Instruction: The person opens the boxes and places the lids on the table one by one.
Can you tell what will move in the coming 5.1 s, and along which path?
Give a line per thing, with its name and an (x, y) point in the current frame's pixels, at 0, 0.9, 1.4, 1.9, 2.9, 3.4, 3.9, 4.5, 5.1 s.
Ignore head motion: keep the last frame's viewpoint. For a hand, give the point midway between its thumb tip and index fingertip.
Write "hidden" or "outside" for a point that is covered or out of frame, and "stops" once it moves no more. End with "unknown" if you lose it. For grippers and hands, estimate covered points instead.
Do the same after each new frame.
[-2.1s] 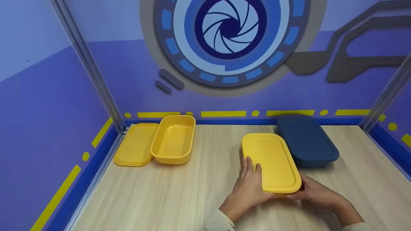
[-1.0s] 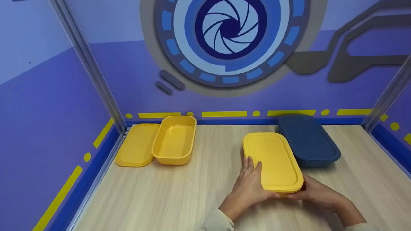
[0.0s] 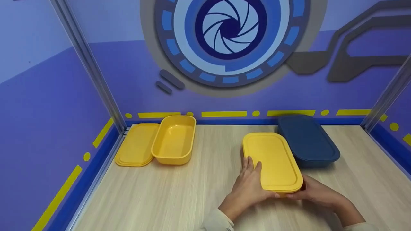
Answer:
yellow plastic lid: (272, 162) (273, 161) (273, 160) (272, 159) (273, 155) (272, 153) (272, 151) stops
right hand: (285, 183) (286, 182) (286, 181) (285, 180) (285, 179) (286, 177) (287, 175) stops

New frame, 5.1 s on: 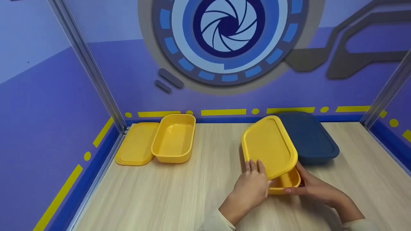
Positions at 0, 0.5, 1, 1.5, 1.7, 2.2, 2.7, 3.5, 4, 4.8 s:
yellow plastic lid: (269, 147) (270, 148) (268, 146) (266, 144) (265, 143) (264, 143) (260, 140) (255, 137) (252, 135) (235, 143)
left hand: (269, 172) (266, 172) (265, 173) (263, 171) (262, 170) (260, 170) (258, 168) (259, 170) (255, 168) (244, 175)

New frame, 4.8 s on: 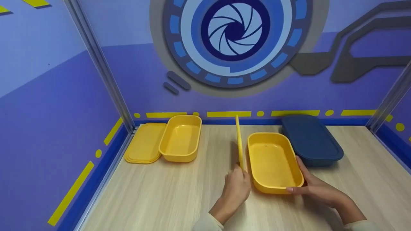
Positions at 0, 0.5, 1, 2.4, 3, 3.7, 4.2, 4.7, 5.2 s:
yellow plastic lid: (240, 144) (227, 148) (224, 153) (220, 158) (221, 159) (220, 159) (219, 158) (218, 155) (219, 152)
left hand: (248, 174) (236, 173) (231, 168) (227, 174) (232, 179) (231, 182) (233, 184) (232, 181) (232, 177)

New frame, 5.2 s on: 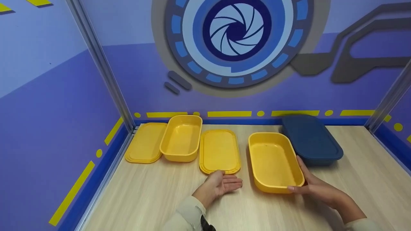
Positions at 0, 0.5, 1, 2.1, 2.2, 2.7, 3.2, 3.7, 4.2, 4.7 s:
yellow plastic lid: (220, 151) (218, 147) (218, 144) stops
left hand: (233, 177) (231, 172) (229, 169) (229, 167) (229, 167) (230, 167) (232, 167) (235, 169) (258, 170) (258, 168)

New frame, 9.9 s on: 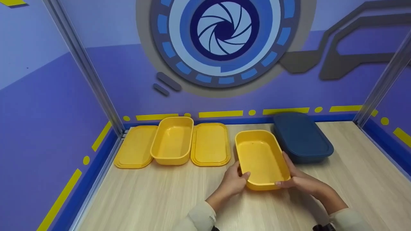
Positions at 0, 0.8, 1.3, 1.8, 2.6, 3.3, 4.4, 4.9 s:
yellow plastic box: (262, 160) (260, 160) (260, 159) (257, 158) (253, 156) stops
left hand: (248, 167) (248, 167) (247, 167) (243, 165) (238, 163) (237, 162) stops

